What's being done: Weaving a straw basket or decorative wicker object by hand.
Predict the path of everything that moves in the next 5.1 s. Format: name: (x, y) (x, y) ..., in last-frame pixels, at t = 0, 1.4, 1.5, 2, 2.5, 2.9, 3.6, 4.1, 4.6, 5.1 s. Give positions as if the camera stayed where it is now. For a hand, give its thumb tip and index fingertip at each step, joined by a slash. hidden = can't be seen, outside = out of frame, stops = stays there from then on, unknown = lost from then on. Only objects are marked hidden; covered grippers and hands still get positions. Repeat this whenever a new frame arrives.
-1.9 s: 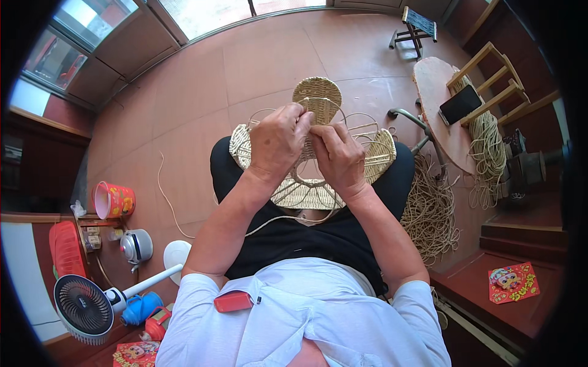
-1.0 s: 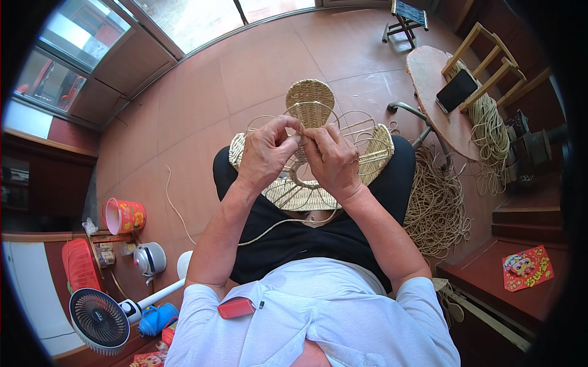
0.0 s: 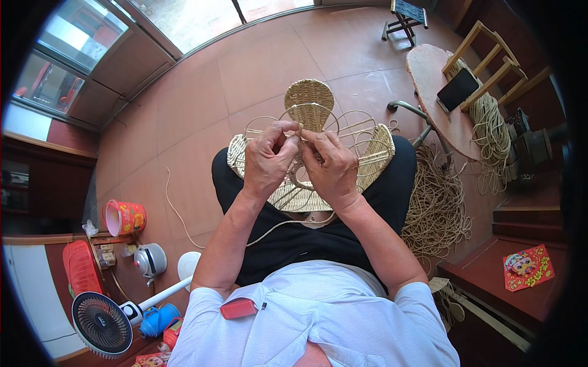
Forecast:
long twisted straw cord: (276, 224) (276, 224) (277, 225) (279, 224) (294, 219) (297, 219) (293, 228) (293, 225) (330, 140) (338, 137)
left hand: (294, 137)/(295, 130) (291, 140)/(290, 137) (288, 141)/(288, 134) (293, 140)/(295, 135) (325, 144)/(328, 133) (332, 140)/(330, 134) (331, 140)/(329, 136) (328, 152)/(332, 143) (323, 140)/(324, 135) (331, 137)/(328, 132)
right hand: (304, 143)/(304, 131) (318, 151)/(308, 138) (320, 153)/(312, 139) (342, 145)/(346, 124) (352, 139)/(352, 125) (354, 142)/(351, 133) (331, 182)/(329, 180) (325, 180)/(330, 176) (341, 145)/(341, 112) (356, 149)/(344, 113)

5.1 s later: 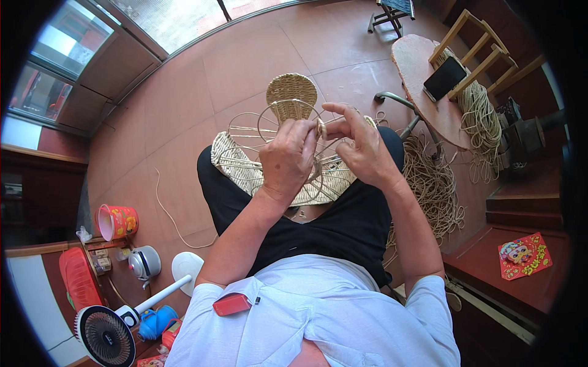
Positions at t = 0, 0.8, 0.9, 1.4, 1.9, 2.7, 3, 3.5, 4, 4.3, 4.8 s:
long twisted straw cord: (321, 130) (355, 113) (396, 154) (359, 169) (327, 217) (332, 75) (313, 70) (317, 40) (327, 39) (315, 100) (327, 105)
left hand: (314, 130)/(311, 126) (338, 145)/(345, 126) (360, 159)/(362, 145) (301, 177)/(303, 170) (286, 183)/(285, 179) (218, 108)/(242, 115) (221, 92)/(245, 98) (232, 53)/(255, 59) (294, 53)/(304, 55) (298, 128)/(291, 87) (305, 135)/(310, 91)
right hand: (340, 142)/(326, 105) (393, 126)/(386, 110) (441, 132)/(440, 115) (509, 244)/(504, 243) (382, 138)/(380, 115) (492, 205)/(491, 203) (417, 172)/(415, 160) (318, 152)/(313, 122) (307, 148)/(307, 119) (304, 141)/(304, 122) (308, 140)/(313, 136)

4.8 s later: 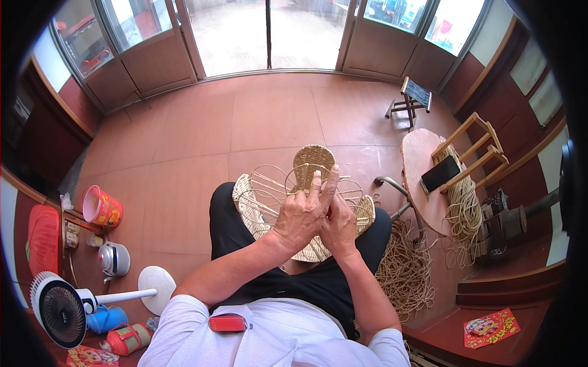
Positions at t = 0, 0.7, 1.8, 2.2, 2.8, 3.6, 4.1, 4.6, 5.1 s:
long twisted straw cord: (342, 180) (324, 194) (323, 161) (324, 153) (318, 182) (284, 187) (288, 186) (286, 189) (216, 173)
left hand: (316, 199)/(334, 165) (316, 197)/(321, 184) (337, 129)/(341, 121) (309, 170)/(309, 152) (293, 182)/(296, 167) (266, 186)/(274, 163) (272, 186)/(282, 164) (266, 189)/(276, 169) (188, 175)/(188, 152)
right hand: (317, 204)/(322, 202) (322, 202)/(323, 194) (307, 220)/(309, 188) (307, 216)/(309, 187) (311, 213)/(309, 191) (306, 200)/(304, 192) (304, 191)/(303, 188) (298, 199)/(301, 197) (288, 191)/(295, 197)

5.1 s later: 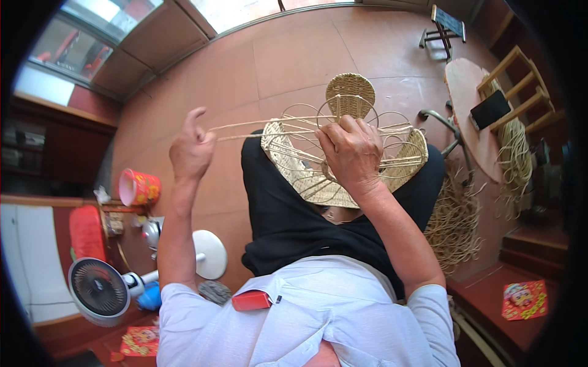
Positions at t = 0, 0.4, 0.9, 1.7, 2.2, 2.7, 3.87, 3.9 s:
long twisted straw cord: (237, 126) (187, 138) (249, 134) (257, 125) (257, 121) (164, 158) (208, 206) (195, 203)
left hand: (207, 135)/(202, 112) (129, 157)/(122, 151) (311, 124)/(312, 103) (197, 117)/(193, 95) (236, 124)/(238, 112) (85, 194)/(83, 192) (224, 142)/(231, 140) (243, 141)/(251, 138)

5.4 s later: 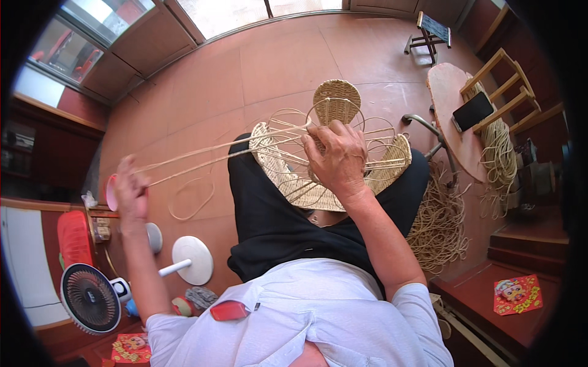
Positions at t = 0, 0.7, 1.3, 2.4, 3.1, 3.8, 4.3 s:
long twisted straw cord: (193, 154) (292, 132) (158, 179) (200, 201) (283, 111) (365, 136) (284, 57)
left hand: (123, 163)/(130, 163) (284, 141)/(282, 124) (101, 201)/(101, 197) (297, 139)/(295, 108) (288, 136)/(287, 119) (318, 142)/(323, 134) (328, 133)/(328, 124)
right hand: (306, 138)/(312, 134) (305, 132)/(313, 137) (301, 135)/(311, 141) (307, 138)/(313, 136) (334, 140)/(332, 152) (410, 124)/(399, 139) (364, 135)/(363, 113)

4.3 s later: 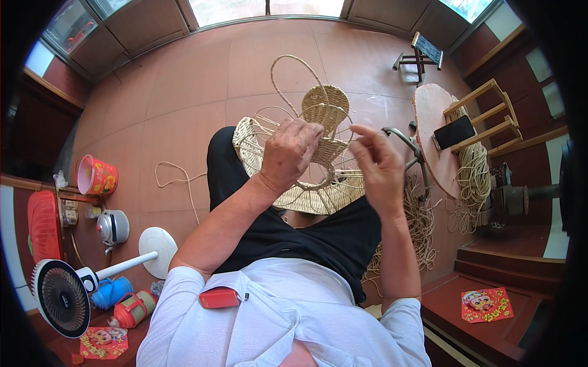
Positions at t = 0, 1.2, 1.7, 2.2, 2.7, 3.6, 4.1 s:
long twisted straw cord: (287, 57) (280, 83) (302, 87) (298, 90) (383, 142) (398, 173) (370, 126)
left hand: (317, 137)/(319, 128) (313, 141)/(316, 133) (313, 136)/(314, 131) (314, 139)/(315, 134) (325, 143)/(328, 139) (341, 151)/(336, 149) (344, 147)/(345, 136)
right hand: (353, 143)/(355, 123) (324, 128)/(328, 125) (331, 145)/(331, 144) (330, 138)/(337, 134) (430, 157)/(430, 164) (357, 143)/(356, 125) (387, 141)/(385, 127)

